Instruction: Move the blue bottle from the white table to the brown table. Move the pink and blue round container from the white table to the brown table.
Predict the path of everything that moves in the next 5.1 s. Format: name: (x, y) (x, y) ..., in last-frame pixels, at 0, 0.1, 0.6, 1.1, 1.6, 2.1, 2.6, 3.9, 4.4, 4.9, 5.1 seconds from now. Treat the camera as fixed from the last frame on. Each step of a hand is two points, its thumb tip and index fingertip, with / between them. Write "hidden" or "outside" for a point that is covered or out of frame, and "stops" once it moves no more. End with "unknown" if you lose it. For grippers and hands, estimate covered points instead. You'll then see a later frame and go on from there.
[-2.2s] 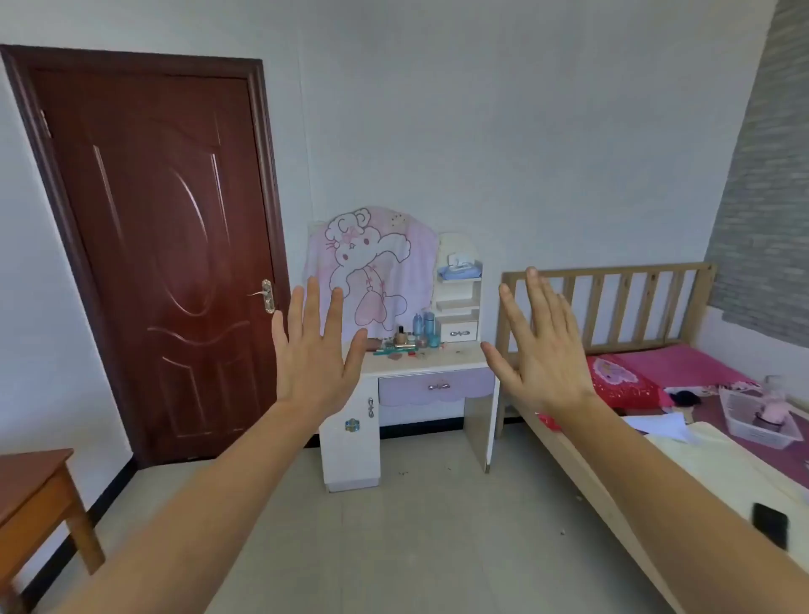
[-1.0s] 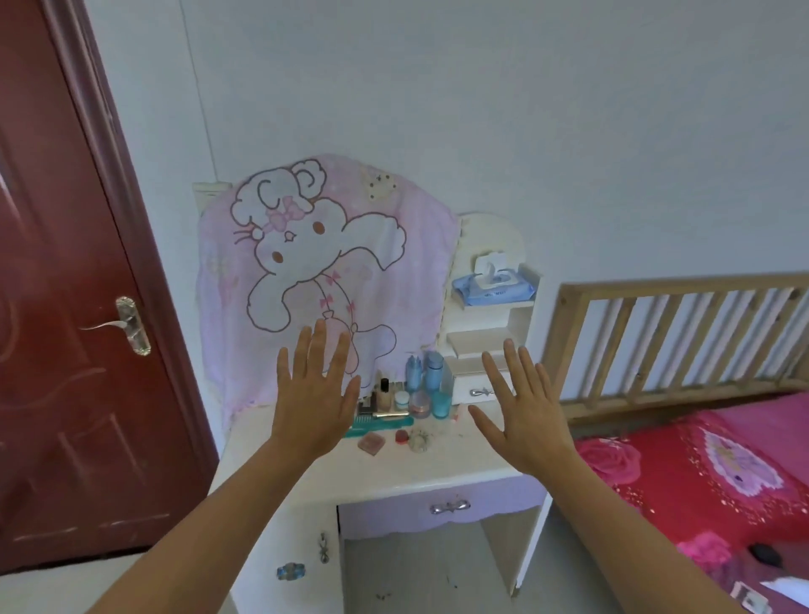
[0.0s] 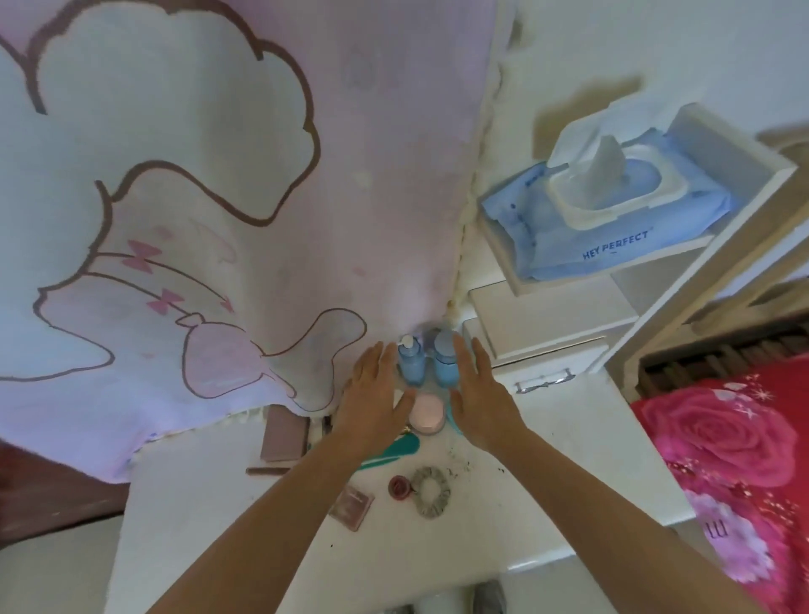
blue pump bottle: (411, 360) (411, 360) (415, 368) (373, 367) outside hidden hidden hidden hidden hidden hidden
blue bottle with wide cap: (445, 358) (445, 358) (450, 368) (440, 358) (119, 510) hidden hidden hidden hidden hidden hidden
left hand: (409, 387)/(388, 343) (410, 381)/(395, 337) (411, 370)/(408, 354) (364, 366)/(361, 341) outside unknown
right hand: (455, 388)/(458, 332) (454, 385)/(456, 326) (434, 379)/(450, 349) (416, 377)/(438, 326) (53, 598)/(50, 509) unknown

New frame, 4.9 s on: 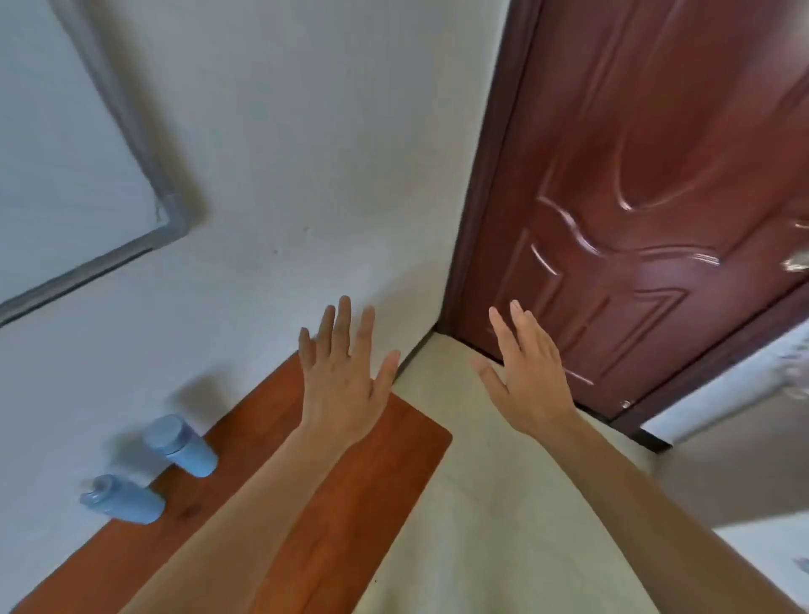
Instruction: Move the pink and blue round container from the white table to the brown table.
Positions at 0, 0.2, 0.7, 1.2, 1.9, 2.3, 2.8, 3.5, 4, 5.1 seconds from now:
pink round container: outside outside outside outside outside outside outside outside outside (318, 611)
teal round container: outside outside outside outside outside outside outside outside outside (387, 441)
left hand: (390, 350)/(366, 309) (605, 344)/(573, 298) outside outside outside outside outside outside outside (333, 580)/(280, 567)
right hand: (479, 355)/(497, 312) (702, 377)/(727, 338) outside outside outside outside outside outside outside (389, 473)/(356, 430)

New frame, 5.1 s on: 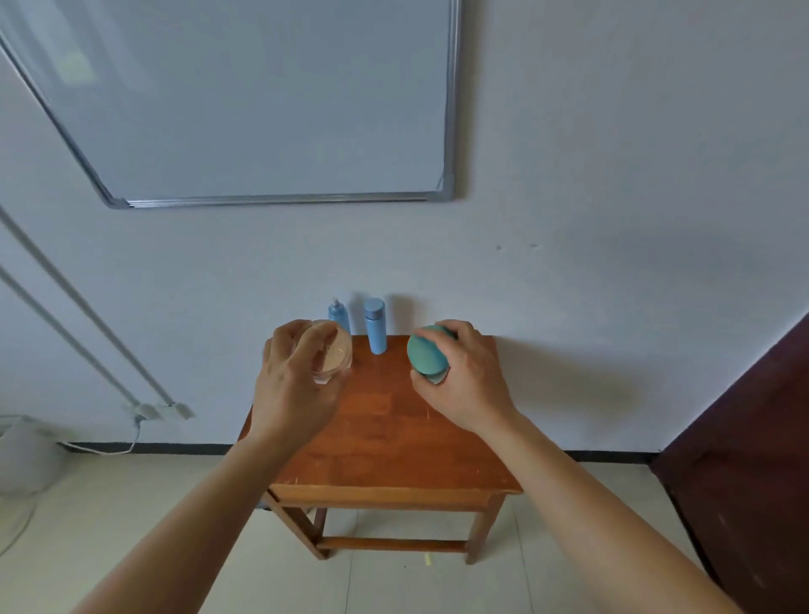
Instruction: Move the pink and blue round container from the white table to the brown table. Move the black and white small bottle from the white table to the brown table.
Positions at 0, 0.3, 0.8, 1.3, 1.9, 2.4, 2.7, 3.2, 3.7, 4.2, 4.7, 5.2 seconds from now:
pink round container: (329, 351) (299, 312) (309, 337) (317, 350) stops
teal round container: (429, 353) (386, 320) (393, 341) (398, 347) stops
left hand: (347, 368)/(335, 328) (309, 321)/(302, 294) (318, 337)/(304, 322) (327, 354)/(315, 335) (314, 239)/(308, 212) (453, 309)/(460, 252) outside unknown
right hand: (416, 372)/(419, 332) (374, 333)/(381, 302) (379, 348)/(391, 326) (388, 355)/(398, 335) (393, 249)/(417, 228) (577, 455)/(671, 438) unknown

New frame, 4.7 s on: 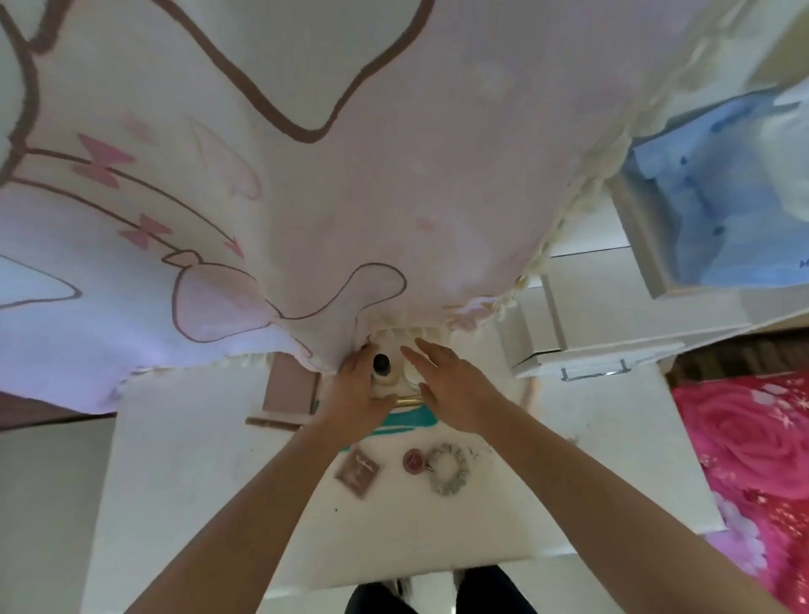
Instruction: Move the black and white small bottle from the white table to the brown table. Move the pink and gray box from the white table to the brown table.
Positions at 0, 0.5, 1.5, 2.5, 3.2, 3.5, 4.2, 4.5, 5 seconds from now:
small black-capped bottle: (383, 368) (409, 373) hidden hidden hidden hidden outside stops
small white jar: (412, 372) (459, 385) outside hidden hidden outside outside stops
left hand: (393, 399)/(378, 346) (418, 390)/(415, 370) unknown
right hand: (423, 383)/(405, 344) (468, 404)/(457, 380) outside unknown

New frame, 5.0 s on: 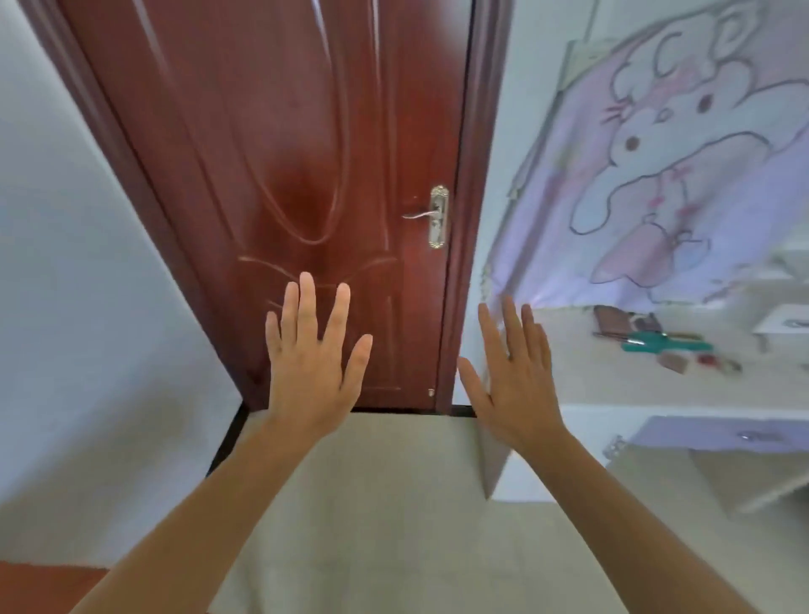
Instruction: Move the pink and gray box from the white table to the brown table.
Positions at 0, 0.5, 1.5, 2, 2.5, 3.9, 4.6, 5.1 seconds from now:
flat pink box: (612, 320) (612, 320) (612, 320) (612, 320) (609, 321) (561, 374) outside outside
flat gray box with label: (645, 324) (645, 324) (645, 324) (645, 324) (648, 328) (571, 315) outside outside
left hand: (362, 337)/(341, 290) (618, 324)/(609, 292) (652, 300)/(636, 283) (634, 337)/(622, 322) (627, 333)/(610, 315) (591, 392)/(565, 360) outside outside
right hand: (466, 358)/(486, 309) (698, 365)/(737, 333) (696, 305)/(696, 293) (657, 339)/(648, 331) (641, 331)/(647, 314) (595, 341)/(577, 307) outside outside

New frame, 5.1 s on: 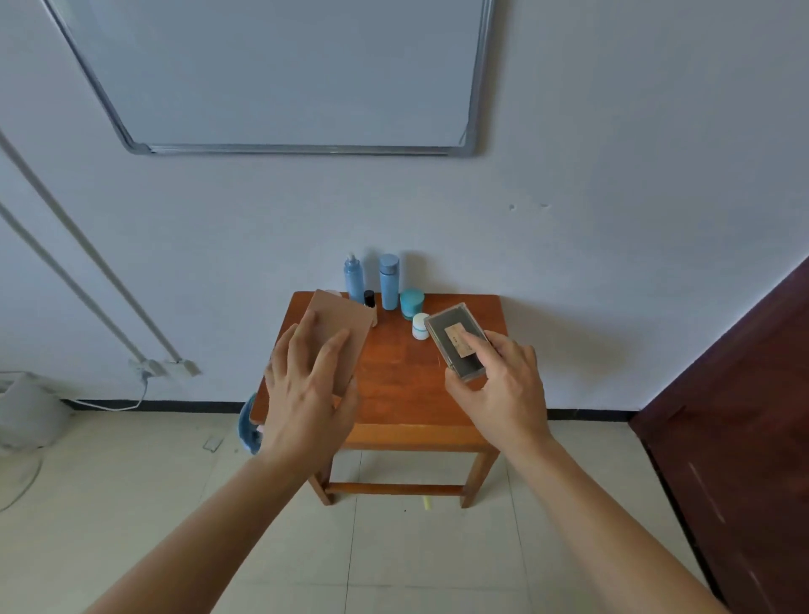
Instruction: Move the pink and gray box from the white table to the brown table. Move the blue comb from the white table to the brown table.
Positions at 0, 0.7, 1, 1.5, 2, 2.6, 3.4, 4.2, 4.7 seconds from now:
flat pink box: (335, 335) (415, 264) (439, 287) (452, 303) (454, 307) (454, 307) hidden hidden hidden
flat gray box with label: (460, 339) (471, 271) (477, 297) (485, 307) (485, 307) (485, 307) hidden hidden hidden
left hand: (350, 382)/(341, 334) (418, 283)/(416, 264) (447, 305)/(443, 290) (465, 315)/(459, 307) (466, 257)/(462, 248) (639, 341)/(655, 327) unknown
right hand: (452, 372)/(466, 330) (462, 286)/(476, 266) (469, 309)/(480, 295) (478, 316)/(486, 312) (507, 270)/(515, 265) (707, 453)/(748, 458) unknown

